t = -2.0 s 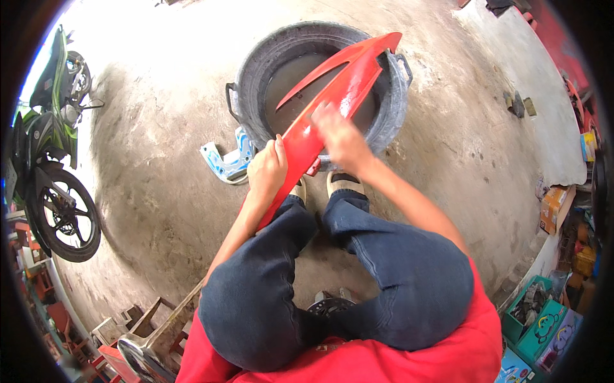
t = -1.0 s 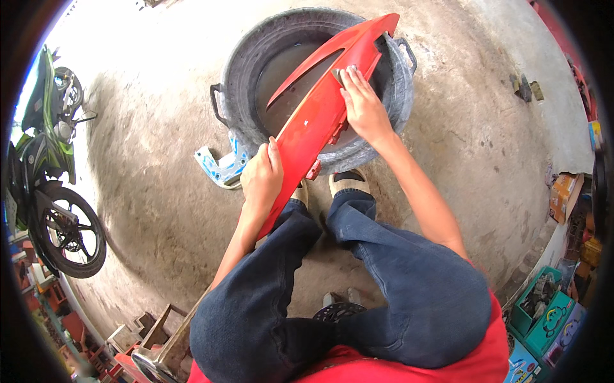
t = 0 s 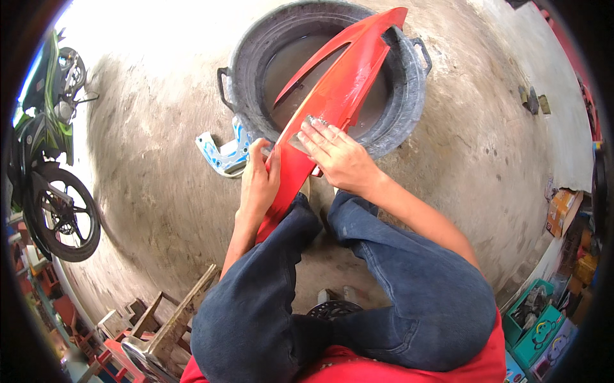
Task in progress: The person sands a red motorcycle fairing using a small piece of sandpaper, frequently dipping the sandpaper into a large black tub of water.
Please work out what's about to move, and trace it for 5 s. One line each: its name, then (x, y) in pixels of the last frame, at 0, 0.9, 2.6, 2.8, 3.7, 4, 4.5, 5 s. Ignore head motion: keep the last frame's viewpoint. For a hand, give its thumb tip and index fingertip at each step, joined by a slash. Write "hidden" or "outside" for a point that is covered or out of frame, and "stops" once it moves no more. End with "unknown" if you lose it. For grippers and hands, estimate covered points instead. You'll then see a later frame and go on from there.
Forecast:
red motorcycle fairing: (326, 103) (338, 81) (342, 91) (342, 93) (344, 92) (342, 89) (342, 89) (346, 84)
small piece of gray sandpaper: (306, 137) (303, 107) (350, 63) (345, 76) (308, 122) (322, 97) (297, 124) (322, 90)
left hand: (275, 152)/(267, 146) (284, 125)/(282, 134) (288, 130)/(284, 147) (290, 135)/(285, 150) (282, 144)/(283, 149) (279, 146)/(280, 151) (277, 143)/(279, 148) (280, 141)/(281, 146)
right hand: (320, 148)/(309, 125) (326, 125)/(306, 100) (353, 88)/(347, 63) (346, 102)/(342, 78) (322, 137)/(309, 114) (331, 120)/(321, 96) (311, 147)/(291, 128) (334, 111)/(320, 90)

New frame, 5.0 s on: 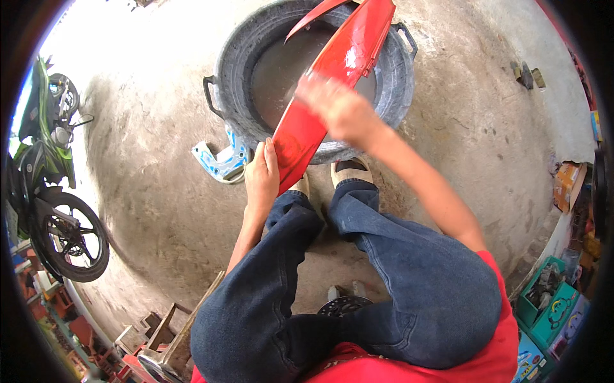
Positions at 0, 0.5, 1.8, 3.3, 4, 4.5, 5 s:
red motorcycle fairing: (328, 79) (327, 83) (322, 93) (327, 81) stops
small piece of gray sandpaper: (303, 88) (326, 75) (330, 56) (349, 36) (326, 59) (333, 57) (319, 83)
right hand: (318, 108)/(301, 88) (333, 96)/(322, 74) (338, 80)/(329, 55) (352, 56)/(350, 35) (329, 84)/(321, 57) (339, 81)/(327, 54) (335, 107)/(316, 94)

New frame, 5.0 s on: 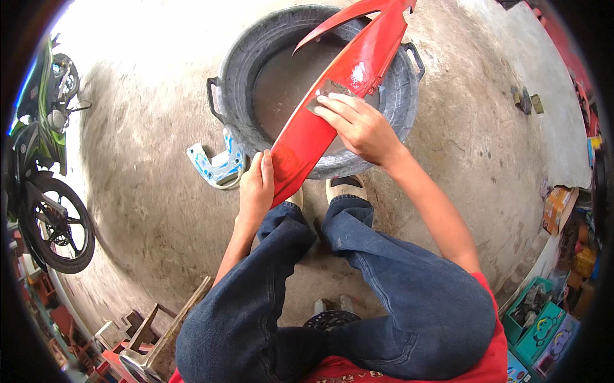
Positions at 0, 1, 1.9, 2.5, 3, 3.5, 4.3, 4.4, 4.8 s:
small piece of gray sandpaper: (326, 97) (344, 97) (326, 94) (302, 140) (346, 68) (320, 110) (292, 145) (326, 86) (344, 65)
right hand: (340, 123)/(322, 107) (342, 115)/(345, 91) (329, 118)/(320, 92) (310, 163)/(292, 142) (342, 91)/(335, 64) (318, 138)/(303, 116) (303, 169)/(285, 151) (329, 113)/(317, 88) (336, 91)/(331, 65)

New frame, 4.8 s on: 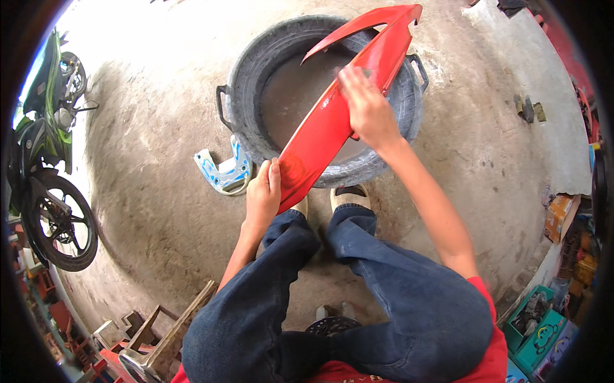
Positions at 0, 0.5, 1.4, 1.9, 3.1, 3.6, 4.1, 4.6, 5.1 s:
small piece of gray sandpaper: (348, 77) (327, 93) (302, 157) (337, 98) (295, 168) (323, 112) (336, 98) (293, 151) (348, 92)
right hand: (340, 102)/(335, 77) (328, 118)/(317, 93) (310, 178)/(297, 154) (331, 123)/(328, 95) (298, 195)/(283, 177) (325, 138)/(311, 115) (340, 120)/(331, 94) (304, 169)/(292, 149) (348, 112)/(346, 84)

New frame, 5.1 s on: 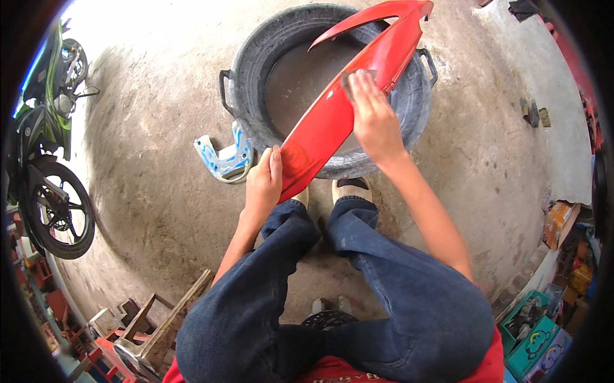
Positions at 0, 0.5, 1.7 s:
small piece of gray sandpaper: (355, 82) (329, 99) (296, 149)
right hand: (355, 103)/(354, 74) (333, 124)/(326, 98) (307, 169)/(296, 147)

